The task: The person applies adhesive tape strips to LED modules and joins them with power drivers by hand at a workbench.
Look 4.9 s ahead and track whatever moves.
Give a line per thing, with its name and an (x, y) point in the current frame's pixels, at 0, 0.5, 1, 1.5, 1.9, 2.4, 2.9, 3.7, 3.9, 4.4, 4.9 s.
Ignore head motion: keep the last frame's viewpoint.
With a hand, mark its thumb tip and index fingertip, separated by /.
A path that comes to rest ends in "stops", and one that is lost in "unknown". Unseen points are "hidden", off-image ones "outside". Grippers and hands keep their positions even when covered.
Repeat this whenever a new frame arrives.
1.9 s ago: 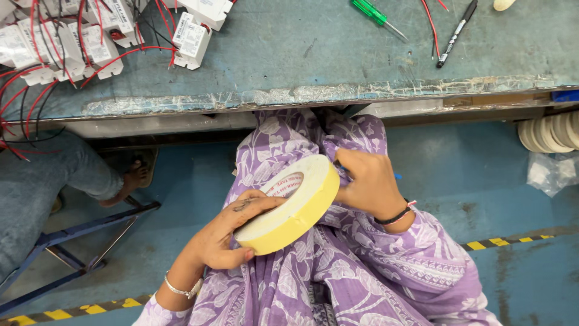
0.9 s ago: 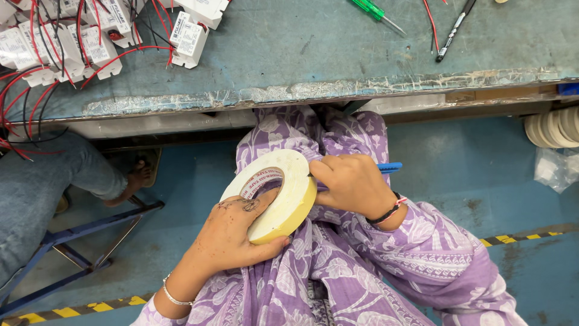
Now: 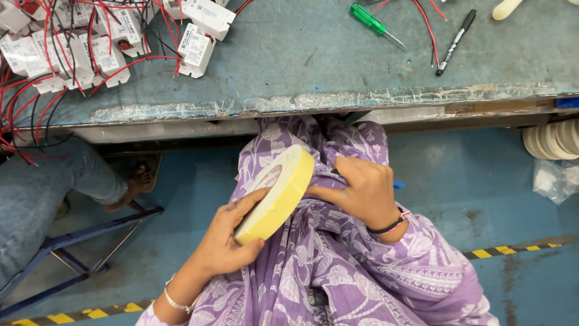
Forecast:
roll of yellow-backed foam tape: (276, 194) (276, 204) (270, 206) (279, 190) (285, 202) (273, 197) (270, 198) (280, 193) (272, 193) (281, 188) (270, 190)
blue utility knife: (395, 185) (391, 175) (384, 183) (388, 183) (392, 180) (383, 175) (381, 174) (388, 184) (382, 182) (389, 189) (386, 173)
left hand: (261, 243)/(270, 190) (264, 258)/(273, 203) (265, 256)/(274, 202) (267, 242)/(268, 190) (261, 262)/(278, 206) (277, 253)/(271, 213) (279, 255)/(273, 215) (288, 239)/(284, 207) (284, 237)/(280, 192) (286, 227)/(285, 185) (279, 237)/(272, 193)
right hand: (306, 191)/(346, 181) (306, 190)/(328, 175) (306, 191)/(321, 177) (306, 173)/(339, 172) (305, 185)/(336, 171) (301, 192)/(327, 178) (308, 190)/(320, 179) (309, 183)/(330, 177) (304, 183)/(324, 175) (314, 175)/(342, 174) (301, 180)/(329, 166)

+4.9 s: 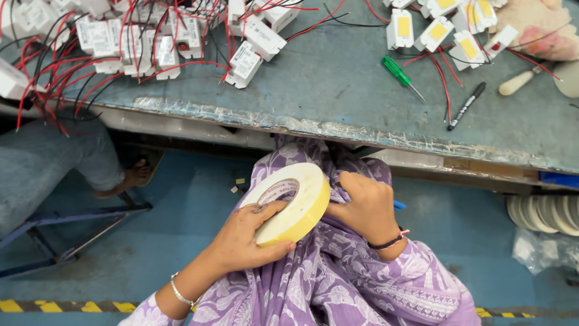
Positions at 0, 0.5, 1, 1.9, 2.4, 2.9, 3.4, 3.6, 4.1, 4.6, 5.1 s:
roll of yellow-backed foam tape: (286, 202) (286, 209) (284, 213) (305, 213) (295, 206) (284, 208) (282, 209) (285, 213) (300, 210) stops
blue utility knife: (396, 204) (401, 202) (399, 200) (403, 212) (401, 204) (401, 198) (403, 199) (405, 199) (415, 199) (425, 200) (425, 202)
left hand: (288, 249)/(287, 205) (286, 260)/(288, 217) (284, 264)/(285, 219) (286, 269)/(294, 219) (286, 260)/(291, 210) (278, 267)/(284, 219) (280, 268)/(283, 218) (278, 270)/(285, 220) (272, 272)/(293, 225) (275, 268)/(298, 233) (284, 267)/(298, 230)
right hand: (315, 198)/(344, 189) (315, 202)/(341, 191) (317, 206)/(338, 194) (325, 188)/(347, 183) (311, 204)/(343, 196) (317, 200)/(336, 193) (320, 204)/(333, 192) (318, 201)/(337, 195) (327, 198)/(361, 193) (329, 204)/(360, 202) (331, 202)/(355, 197)

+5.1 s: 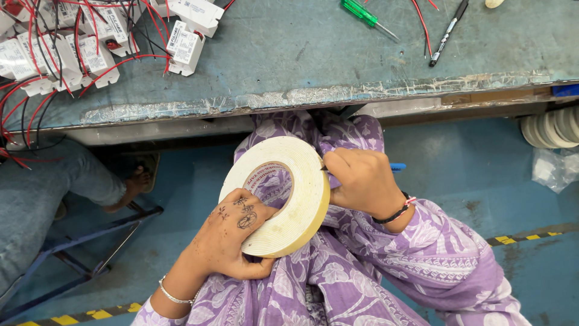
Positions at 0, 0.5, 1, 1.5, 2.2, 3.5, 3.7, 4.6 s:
roll of yellow-backed foam tape: (275, 195) (280, 193) (268, 171) (285, 149) (286, 150) (279, 50) (298, 44) (285, 48)
blue utility knife: (394, 167) (393, 175) (375, 120) (345, 31) stops
white LED driver with wires: (184, 48) (184, 48) (184, 48) (184, 48) (184, 48) (184, 48) (184, 48) (303, 169)
yellow tape strip: hidden hidden hidden hidden hidden (389, 159) (388, 156) (319, 183)
left hand: (271, 255)/(278, 215) (276, 249)/(278, 208) (291, 228)/(277, 188) (290, 220)/(282, 177) (304, 203)/(284, 170) (311, 112)/(290, 68) (294, 78)/(279, 41) (284, 152)/(305, 146)
right hand: (311, 178)/(334, 168) (314, 170)/(336, 166) (334, 92)/(372, 62) (322, 175)/(322, 136) (333, 170)/(348, 160) (403, 168)/(416, 176) (401, 165)/(415, 170) (338, 180)/(357, 187)

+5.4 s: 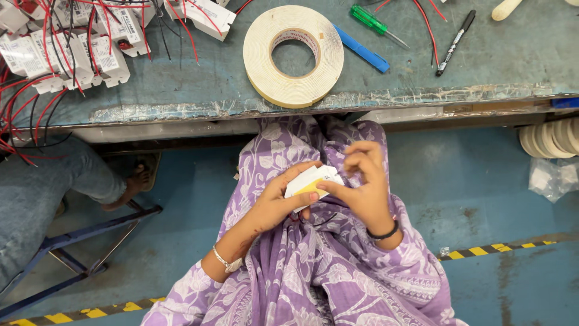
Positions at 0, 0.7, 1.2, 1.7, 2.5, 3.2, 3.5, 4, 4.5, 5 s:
white LED driver with wires: (210, 17) (210, 17) (210, 17) (210, 17) outside (278, 142) (307, 170) (310, 178) (311, 180) (308, 186)
yellow tape strip: hidden hidden hidden (307, 110) (338, 164) (340, 173) (317, 186) (311, 186) (312, 184) (309, 189)
left hand: (315, 195)/(320, 164) (260, 128)/(250, 85) (292, 104)/(289, 62) (294, 104)/(283, 64) (239, 48)/(245, 11) (288, 159)/(265, 132) (307, 188)/(307, 157) (314, 195)/(319, 165) (318, 199)/(321, 165) (301, 175)/(311, 159)
right hand: (323, 184)/(338, 174) (337, 95)/(354, 63) (304, 137)/(314, 113) (312, 120)/(324, 121) (352, 170)/(360, 164) (356, 179)/(366, 173) (328, 191)/(343, 183) (321, 187)/(338, 186) (322, 184)/(347, 188) (324, 187)/(316, 160)

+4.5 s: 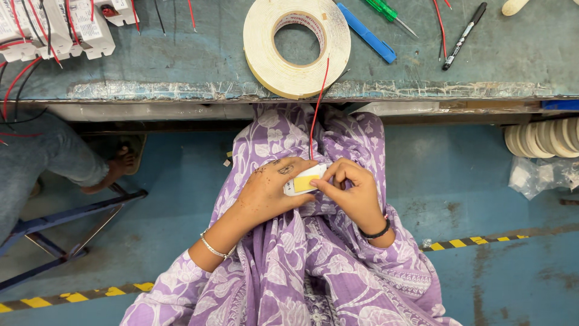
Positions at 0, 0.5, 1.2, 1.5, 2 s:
roll of yellow-backed foam tape: (297, 44) (297, 44) (297, 44) (290, 56) (285, 57)
white LED driver with wires: (306, 179) (302, 186) outside stops
yellow tape strip: (306, 183) (303, 188) outside stops
left hand: (312, 199)/(316, 163) (295, 175)/(307, 157) (278, 113)/(285, 56) (292, 118)/(286, 77) (292, 119)/(293, 82)
right hand: (316, 183)/(342, 188) (318, 185)/(311, 157) (354, 119)/(359, 108) (302, 150)/(311, 129) (308, 135)/(316, 134)

